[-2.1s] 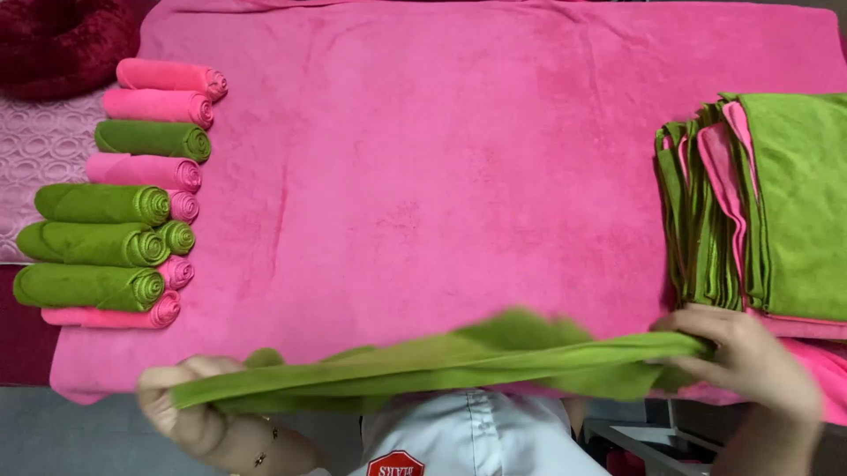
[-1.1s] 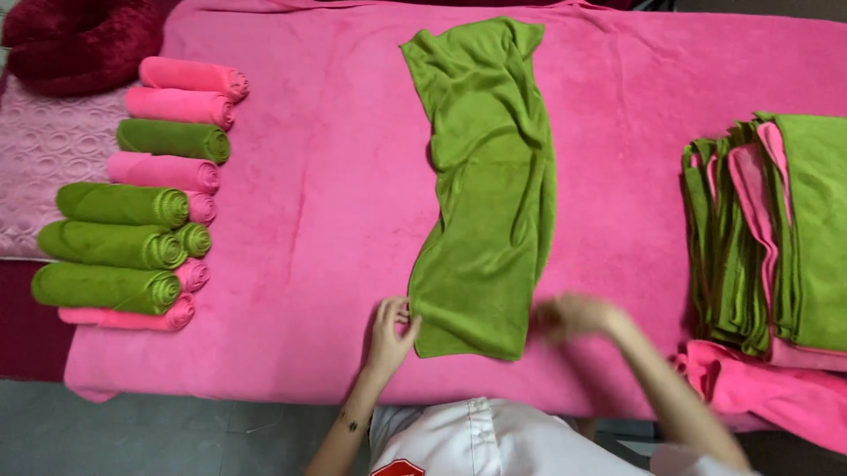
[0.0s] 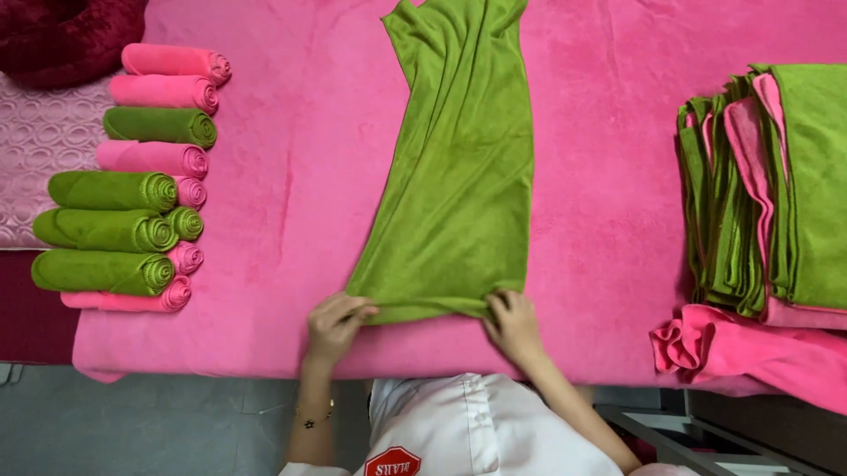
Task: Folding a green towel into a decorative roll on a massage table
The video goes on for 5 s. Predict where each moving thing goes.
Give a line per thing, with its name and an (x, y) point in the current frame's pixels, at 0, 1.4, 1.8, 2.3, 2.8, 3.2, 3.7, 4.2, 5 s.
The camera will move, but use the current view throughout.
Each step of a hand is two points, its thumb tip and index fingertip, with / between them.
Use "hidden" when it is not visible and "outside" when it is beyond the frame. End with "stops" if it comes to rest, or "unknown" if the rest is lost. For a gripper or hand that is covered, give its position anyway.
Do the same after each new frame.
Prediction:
green towel: (461, 165) (469, 165) (472, 182) (494, 308) outside (462, 99) (461, 125) (464, 147) (467, 167)
left hand: (377, 308)/(373, 309) (389, 221)/(386, 223) (385, 248)/(384, 249) (329, 240)/(341, 240) outside (374, 221)/(376, 216) (370, 293)/(380, 284) (367, 324)/(381, 317) (375, 357)/(385, 347)
right hand: (484, 317)/(486, 298) (556, 202)/(564, 199) (575, 230)/(590, 226) (686, 261)/(677, 265) outside (577, 225)/(564, 214) (567, 285)/(550, 276) (581, 327)/(559, 314) (582, 356)/(565, 344)

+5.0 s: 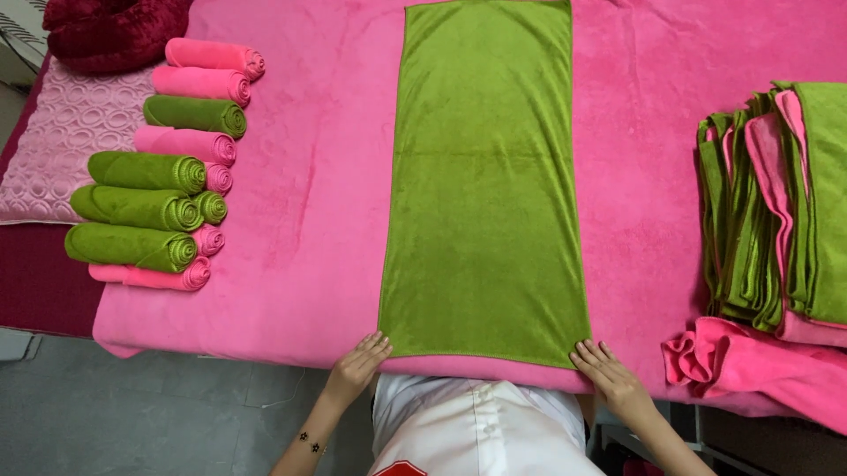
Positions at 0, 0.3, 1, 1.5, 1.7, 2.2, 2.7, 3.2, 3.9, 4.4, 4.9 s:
green towel: (484, 175) (486, 168) (485, 169) (485, 169) (485, 169) (485, 175) (487, 171) (487, 171) (487, 171) (487, 171) (498, 164)
left hand: (382, 356)/(392, 346) (387, 366)/(384, 355) (421, 227)/(399, 206) (478, 199)/(467, 173) (460, 197)/(439, 170) (460, 191)/(439, 166) (462, 189)/(440, 166) (398, 155)/(378, 140) (428, 123)/(410, 103) stops
right hand: (590, 370)/(573, 355) (581, 387)/(575, 366) (552, 235)/(581, 210) (482, 193)/(496, 161) (552, 177)/(566, 152) (574, 136)/(580, 143) (542, 130)/(553, 112) (562, 157)/(589, 135) (573, 88)/(594, 69) (548, 57)/(567, 35) (581, 21)/(585, 21)

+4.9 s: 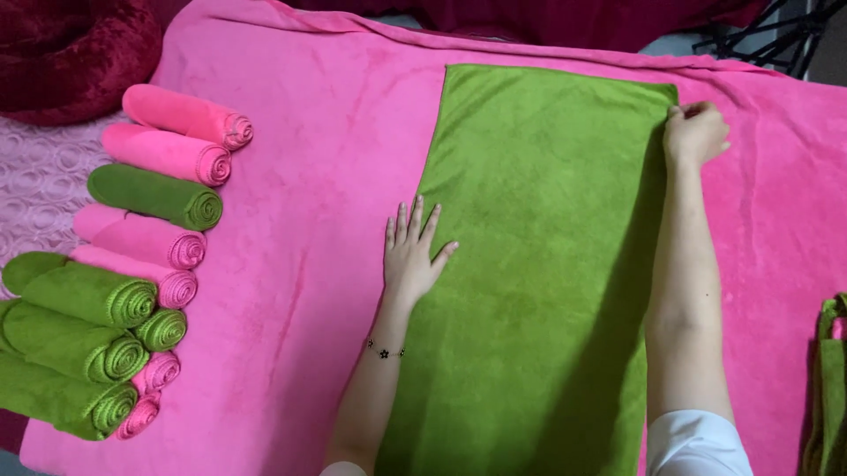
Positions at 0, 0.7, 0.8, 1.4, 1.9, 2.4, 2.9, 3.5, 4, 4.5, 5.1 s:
green towel: (536, 271) (531, 268) (531, 268) (563, 246) (522, 285) stops
left hand: (456, 242)/(436, 203) (459, 240)/(440, 200) (460, 239)/(441, 199) (464, 241)/(443, 199) (462, 239)/(443, 198) (465, 242)/(445, 200) (463, 246)/(443, 208) (467, 274)/(449, 239) (529, 337)/(503, 296) (481, 364)/(441, 332) outside/(386, 422)
right hand: (676, 108)/(682, 108) (507, 125)/(524, 106) (424, 127)/(442, 92) (446, 75)/(449, 79) (418, 107)/(433, 75) (679, 114)/(711, 104) (667, 195)/(703, 180) (603, 286)/(634, 263) (526, 324)/(562, 296) (570, 369)/(607, 353) outside

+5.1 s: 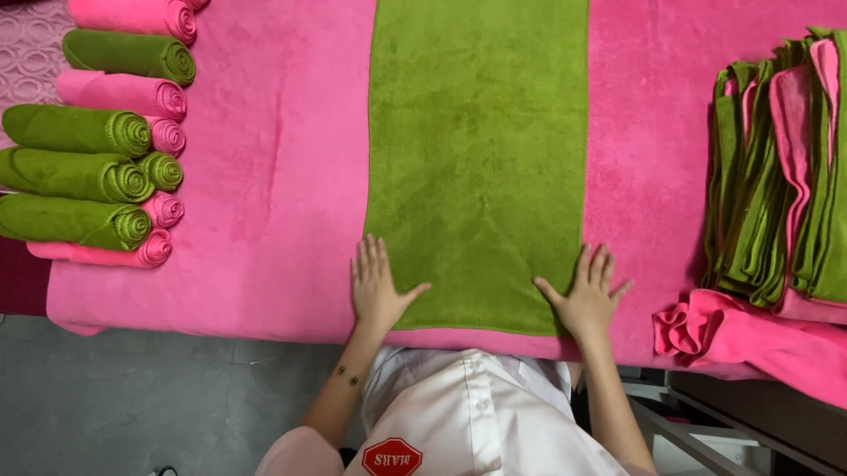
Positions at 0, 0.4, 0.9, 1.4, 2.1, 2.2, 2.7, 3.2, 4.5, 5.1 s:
green towel: (476, 122) (476, 122) (476, 122) (476, 130) (473, 96) (475, 89) (476, 80) (472, 78) (478, 89) (478, 96)
left hand: (431, 288)/(379, 240) (494, 221)/(453, 181) (447, 327)/(448, 279) (373, 341)/(370, 330) (374, 335)/(369, 315) (372, 333)/(364, 315) (366, 315)/(359, 318) (363, 318)/(357, 323) (390, 118)/(376, 117) (444, 140)/(418, 119)
right hand: (533, 280)/(588, 242) (482, 207)/(527, 163) (511, 331)/(513, 282) (576, 351)/(578, 320) (524, 158)/(522, 156) (468, 118)/(467, 120) (374, 110)/(378, 106) (367, 118)/(374, 101) (548, 120)/(561, 119) (517, 146)/(519, 117)

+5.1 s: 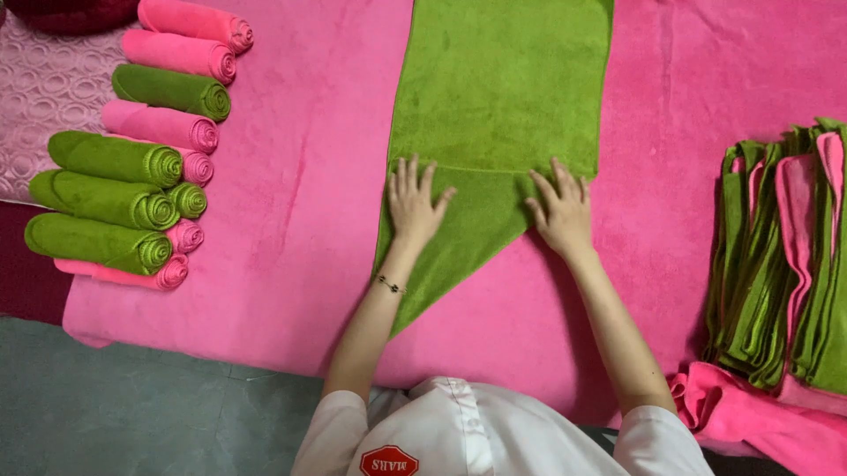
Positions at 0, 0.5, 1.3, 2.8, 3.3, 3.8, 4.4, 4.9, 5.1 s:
green towel: (492, 148) (493, 150) (489, 148) (496, 149) (496, 149) (496, 149) (491, 159) (488, 165) (473, 182)
left hand: (457, 188)/(433, 165) (441, 303)/(440, 274) (368, 358)/(365, 349) (438, 200)/(416, 165) (417, 189)/(417, 163) (416, 214)/(401, 180) (368, 361)/(368, 352) (330, 361)/(332, 359) (290, 371)/(297, 365)
right hand: (527, 198)/(531, 171) (575, 186)/(583, 194) (553, 189)/(575, 176) (569, 178)/(588, 148) (385, 296)/(395, 236) (378, 432)/(361, 428) (594, 189)/(587, 183) (595, 190)/(594, 191) (579, 219)/(580, 219)

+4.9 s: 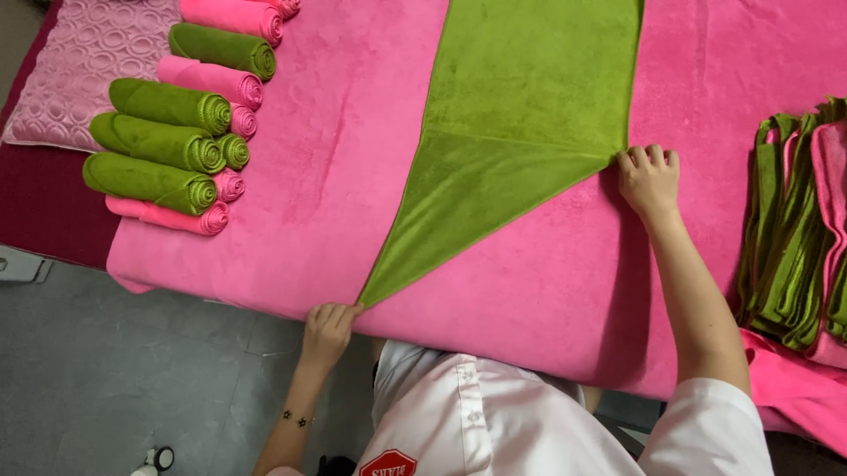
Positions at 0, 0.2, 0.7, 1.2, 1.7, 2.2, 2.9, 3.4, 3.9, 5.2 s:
green towel: (520, 124) (505, 138) (491, 167) (490, 162) (480, 158) (488, 161) (488, 161) (488, 161) (488, 161) (449, 151)
left hand: (357, 311)/(358, 309) (318, 319)/(326, 313) (284, 327)/(284, 323) (294, 313)/(304, 318) (304, 312)/(267, 322) (370, 274)/(338, 251) (421, 261)/(388, 235) (408, 309)/(391, 279) (399, 300)/(396, 286) (463, 220)/(461, 226)
right hand: (624, 156)/(623, 156) (607, 182)/(608, 182) (561, 252)/(559, 242) (386, 172)/(398, 165) (368, 195)/(369, 171) (462, 253)/(479, 213) (402, 247)/(396, 212) (370, 204)/(373, 171) (463, 213)/(464, 183) (574, 6)/(588, 12)

